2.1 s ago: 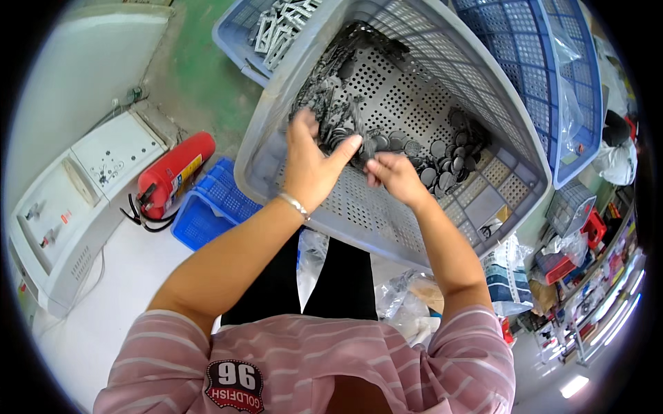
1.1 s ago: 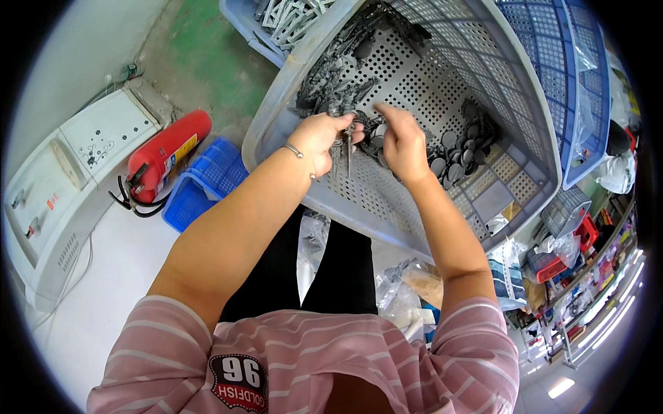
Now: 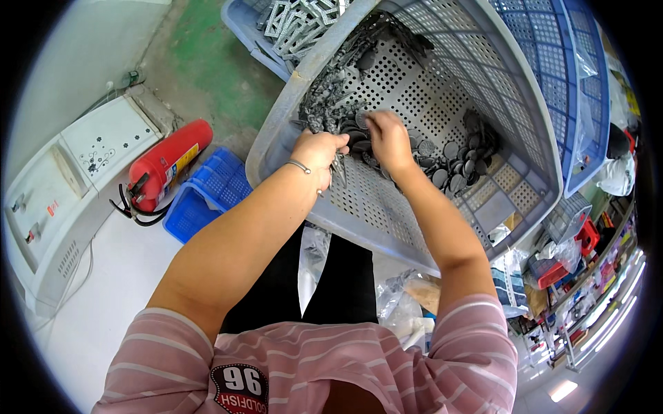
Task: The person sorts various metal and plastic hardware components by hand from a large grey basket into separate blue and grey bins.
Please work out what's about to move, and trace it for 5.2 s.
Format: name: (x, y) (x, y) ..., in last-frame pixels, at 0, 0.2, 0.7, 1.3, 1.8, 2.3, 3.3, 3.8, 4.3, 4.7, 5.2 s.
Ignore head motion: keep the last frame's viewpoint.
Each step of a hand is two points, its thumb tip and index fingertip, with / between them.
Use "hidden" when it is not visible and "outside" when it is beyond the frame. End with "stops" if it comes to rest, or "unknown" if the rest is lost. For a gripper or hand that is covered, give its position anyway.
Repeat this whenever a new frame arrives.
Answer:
large grey perforated basket: (410, 116) (410, 116) (410, 116) (410, 116) (410, 116) (410, 116) (410, 116) (410, 116) (410, 116) (369, 107) (369, 113)
bunch of pointed dark metal castings: (335, 150) (345, 147) (342, 141) (370, 147) (386, 177) (387, 184) (379, 195) (348, 134) (455, 190) (517, 281) (510, 181)
small bunch of pointed dark metal castings: hidden hidden hidden hidden (336, 101) (371, 98) (390, 117) (400, 128) hidden hidden hidden
left hand: (349, 136)/(342, 133) (364, 140)/(357, 132) (362, 132)/(357, 122) (382, 141)/(384, 132) (399, 185)/(415, 175) (401, 199)/(416, 191) (392, 218)/(407, 203) (366, 138)/(370, 125) (416, 132)/(412, 122) (293, 49)/(255, 5) (281, 64)/(237, 14)
right hand: (369, 123)/(369, 116) (372, 109)/(367, 99) (368, 122)/(377, 119) (327, 97)/(345, 102) (342, 111)/(340, 99) (364, 111)/(368, 107) (399, 128)/(405, 116) (394, 131)/(395, 113) (483, 187)/(452, 143) (521, 290)/(524, 247) (512, 192)/(506, 191)

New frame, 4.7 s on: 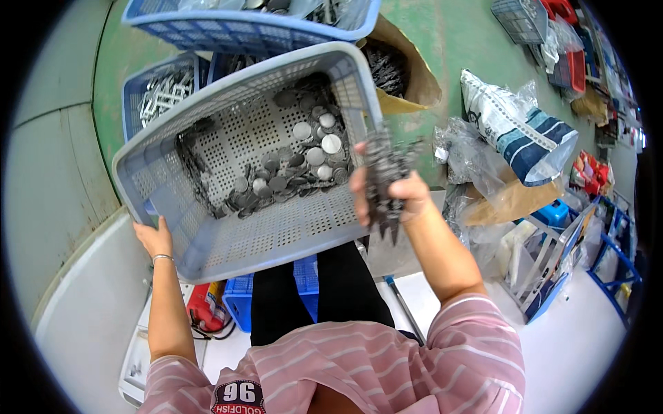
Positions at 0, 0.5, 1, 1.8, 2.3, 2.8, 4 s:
large grey perforated basket: (257, 160) (263, 162) (274, 153) (273, 145) (275, 145) (270, 146) (276, 150)
bunch of pointed dark metal castings: (385, 184) (388, 71) hidden hidden hidden hidden hidden
left hand: (161, 215)/(134, 218) (167, 223)/(137, 225) (157, 205)/(151, 210) (162, 207)/(157, 206) (164, 207)/(158, 205) (161, 208)/(154, 206) (157, 209)/(148, 208)
right hand: (400, 188)/(356, 146) (399, 76)/(399, 81) (279, 157)/(275, 151) (217, 151)/(211, 147) (235, 160)/(238, 155) (215, 177)/(213, 177) (252, 183)/(255, 166)

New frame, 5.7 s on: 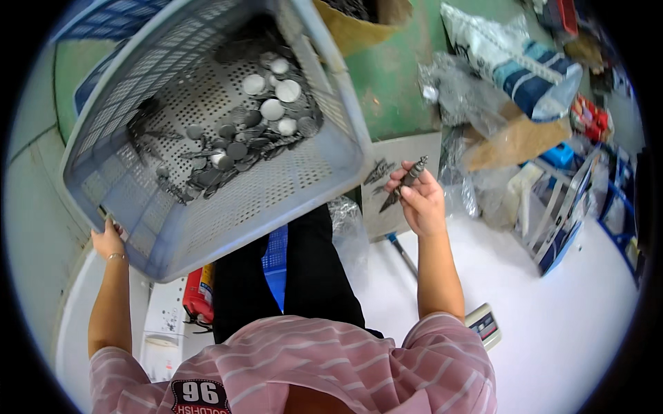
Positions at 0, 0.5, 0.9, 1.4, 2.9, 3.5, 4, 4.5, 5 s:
large grey perforated basket: (218, 129) (196, 133) (172, 150) (148, 162) (137, 172) (137, 169) (137, 170) (136, 169) (176, 137)
bunch of spear-shaped metal castings: (404, 183) (234, 160) (203, 177) (204, 145) hidden (155, 126) (163, 117) (167, 116) (162, 145)
left hand: (109, 218)/(106, 220) (118, 212)/(113, 214) (120, 210)/(116, 211) stops
right hand: (406, 188)/(408, 161) (232, 171)/(222, 130) (198, 184)/(192, 153) (208, 150)/(211, 137) (191, 122)/(186, 126) (158, 137)/(162, 121) (168, 128)/(161, 108) (174, 119)/(168, 108) (159, 149)/(158, 144)

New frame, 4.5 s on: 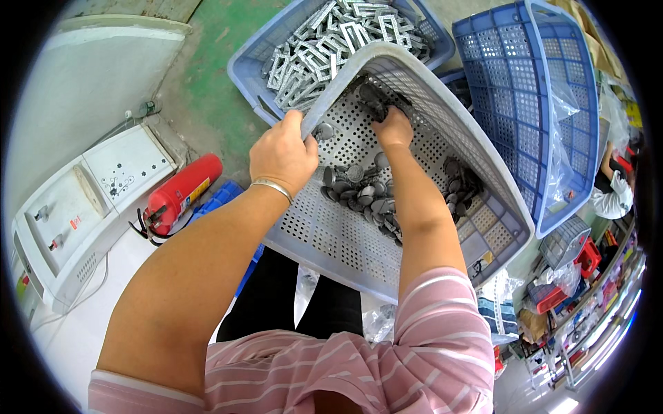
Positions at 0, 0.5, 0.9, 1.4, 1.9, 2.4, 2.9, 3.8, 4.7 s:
large grey perforated basket: (396, 173) (413, 185) (393, 185) (385, 178) (382, 181) (368, 167) (396, 190) (396, 172) (390, 169)
bunch of spear-shaped metal castings: (381, 111) (431, 207) (502, 287) hidden hidden hidden hidden hidden hidden
bunch of spear-shaped metal castings: hidden hidden hidden hidden hidden hidden hidden (361, 89) (348, 110)
yellow-brown sack of metal parts: hidden hidden (540, 268) (540, 268) (520, 240) (499, 227) (519, 254) stops
left hand: (309, 135)/(298, 118) (302, 127)/(288, 106) (282, 116)/(262, 90) (266, 108)/(247, 87) (262, 107)/(244, 88) (247, 100)/(228, 87) (275, 117)/(260, 94) (307, 137)/(300, 116) (310, 139)/(302, 114)
right hand: (382, 123)/(390, 111) (430, 210)/(424, 193) (506, 289)/(503, 273) (493, 242)/(495, 235) (485, 226)/(483, 223) (481, 226)/(481, 230) (519, 268)/(523, 264) (362, 111)/(357, 102) (353, 100)/(354, 99)

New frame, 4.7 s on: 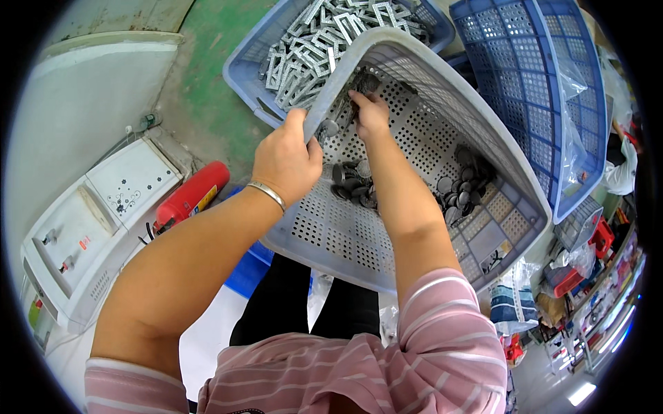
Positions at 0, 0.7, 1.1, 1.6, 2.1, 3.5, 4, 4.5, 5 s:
large grey perforated basket: (402, 164) (408, 172) (414, 168) (415, 171) (419, 181) (403, 173) (403, 172) (404, 179) (414, 182)
bunch of spear-shaped metal castings: (352, 103) (326, 136) (317, 152) (311, 154) (410, 206) (480, 285) (506, 290) hidden hidden
left hand: (315, 138)/(303, 112) (310, 133)/(302, 112) (310, 132)/(301, 109) (307, 131)/(297, 109) (302, 126)/(289, 102) (279, 111)/(261, 91) (277, 112)/(258, 90) (277, 114)/(256, 89) (286, 118)/(262, 89)
right hand: (356, 93)/(357, 92) (318, 141)/(327, 139) (329, 166)/(318, 163) (319, 153)/(316, 147) (409, 212)/(393, 189) (498, 269)/(491, 259) (520, 284)/(516, 269) (536, 232)/(541, 229) (421, 193)/(421, 188)

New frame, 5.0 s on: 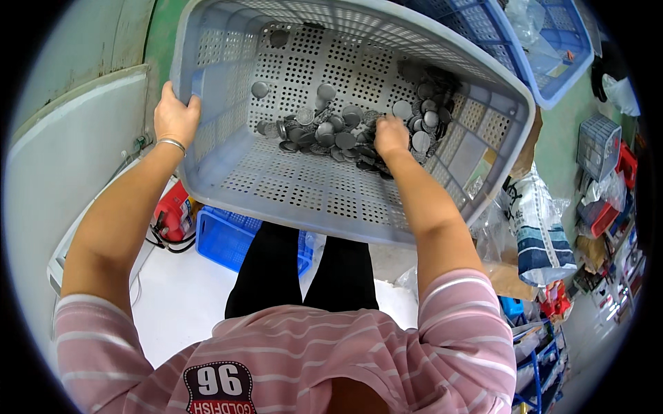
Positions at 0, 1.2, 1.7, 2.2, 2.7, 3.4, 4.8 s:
large grey perforated basket: (347, 112) (303, 93) (280, 85) (276, 81) (283, 79) (289, 79) (344, 107)
handful of grey metal discs: hidden (323, 108) (264, 93) (287, 82) (314, 56) (298, 57) hidden
left hand: (192, 95)/(173, 83) (201, 98)/(188, 87) (207, 97)/(194, 85) (207, 100)/(195, 87) (207, 100)/(196, 86) (204, 100)/(194, 89) (198, 101)/(183, 88)
right hand: (381, 128)/(380, 124) (326, 103)/(328, 96) (266, 100)/(267, 88) (281, 81)/(283, 75) (302, 57)/(308, 51) (295, 39)/(295, 41) (507, 1)/outside

